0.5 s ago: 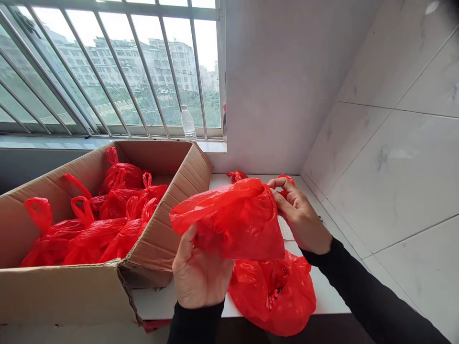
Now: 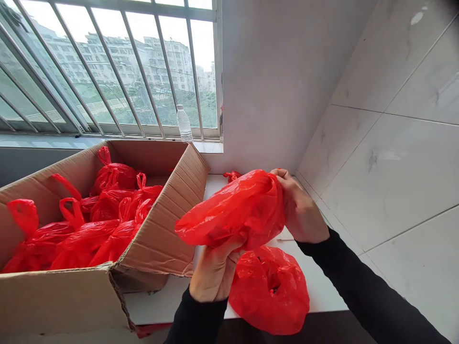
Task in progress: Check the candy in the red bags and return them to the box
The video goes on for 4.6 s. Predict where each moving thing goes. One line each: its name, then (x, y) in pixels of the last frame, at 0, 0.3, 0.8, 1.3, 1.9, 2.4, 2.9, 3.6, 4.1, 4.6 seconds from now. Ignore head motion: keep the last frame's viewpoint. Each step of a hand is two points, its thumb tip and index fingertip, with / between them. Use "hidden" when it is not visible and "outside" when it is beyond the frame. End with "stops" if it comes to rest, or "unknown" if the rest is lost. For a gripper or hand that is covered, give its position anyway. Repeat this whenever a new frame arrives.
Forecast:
red plastic candy bag: (235, 212) (227, 212) (226, 211) (226, 214) (223, 217) (226, 214) (224, 215) (223, 221) (203, 244) (224, 215)
left hand: (248, 235)/(236, 210) (243, 228)/(234, 213) (245, 225)/(230, 208) (245, 223)/(229, 205) (241, 219)/(222, 204) (244, 219)/(228, 204) (241, 220)/(222, 204) (231, 219)/(226, 205) unknown
right hand: (279, 177)/(273, 180) (253, 236)/(256, 177) (262, 223)/(255, 190) (265, 216)/(254, 191) (263, 216)/(254, 194) (263, 218)/(256, 200) (263, 217)/(256, 198) (265, 246)/(249, 229) (233, 311)/(219, 272) (265, 239)/(266, 190)

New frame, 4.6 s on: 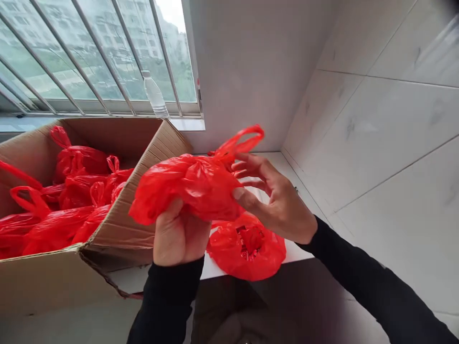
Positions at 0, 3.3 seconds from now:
red plastic candy bag: (190, 188) (206, 274)
left hand: (190, 185)/(192, 171) (231, 249)/(231, 255)

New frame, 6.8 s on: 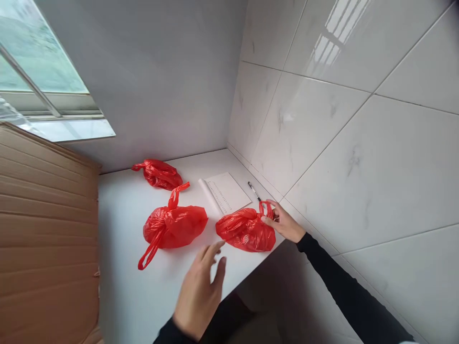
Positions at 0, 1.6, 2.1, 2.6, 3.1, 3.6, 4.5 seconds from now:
red plastic candy bag: (246, 230) outside hidden hidden hidden hidden hidden
small red plastic candy bag: (161, 174) (161, 174) (127, 182) outside outside hidden hidden
knotted red plastic candy bag: (175, 226) (175, 226) (175, 226) (175, 226) (175, 226) (175, 226) (159, 234)
left hand: (223, 262)/(226, 245) outside outside outside unknown
right hand: (263, 217)/(264, 202) (179, 194)/(182, 188) (126, 166)/(127, 168) outside outside (11, 164)/(22, 162) (161, 214)/(162, 221)

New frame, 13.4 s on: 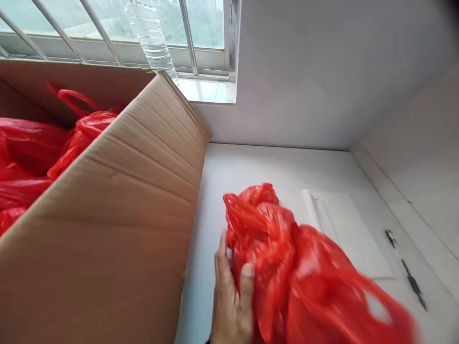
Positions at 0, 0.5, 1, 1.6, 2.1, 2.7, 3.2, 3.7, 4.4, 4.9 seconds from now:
bunch of red plastic bags: (287, 272) (256, 192) stops
red plastic bag with candy packets: hidden (402, 339) (347, 336) outside outside outside outside outside outside outside
left hand: (241, 267)/(226, 238) outside (305, 285)/(291, 262) outside outside outside outside outside unknown

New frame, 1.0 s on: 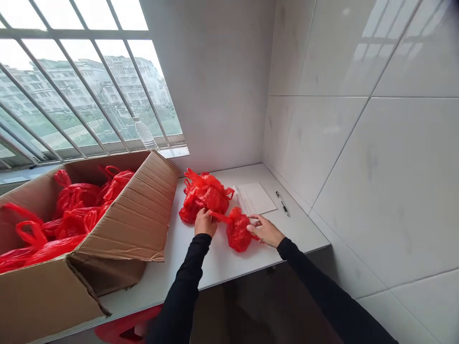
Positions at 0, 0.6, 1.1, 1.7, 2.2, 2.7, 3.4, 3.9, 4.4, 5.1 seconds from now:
red plastic bag with candy packets: (239, 229) (236, 233) (230, 235) (225, 225) (217, 227) (216, 225) (217, 236) (220, 246) (222, 244) (219, 237)
left hand: (219, 214)/(216, 209) (227, 234)/(228, 235) (217, 231)/(217, 231) (196, 228)/(188, 218) (196, 227)/(196, 228) (202, 227)/(194, 235) (192, 237)/(195, 235) unknown
right hand: (249, 225)/(249, 218) (247, 222)/(241, 217) (245, 222)/(243, 223) (251, 212)/(251, 209) (239, 228)/(234, 220) (238, 233)/(235, 235) (237, 247)/(225, 245) (238, 236)/(233, 239) (235, 228)/(240, 240) unknown

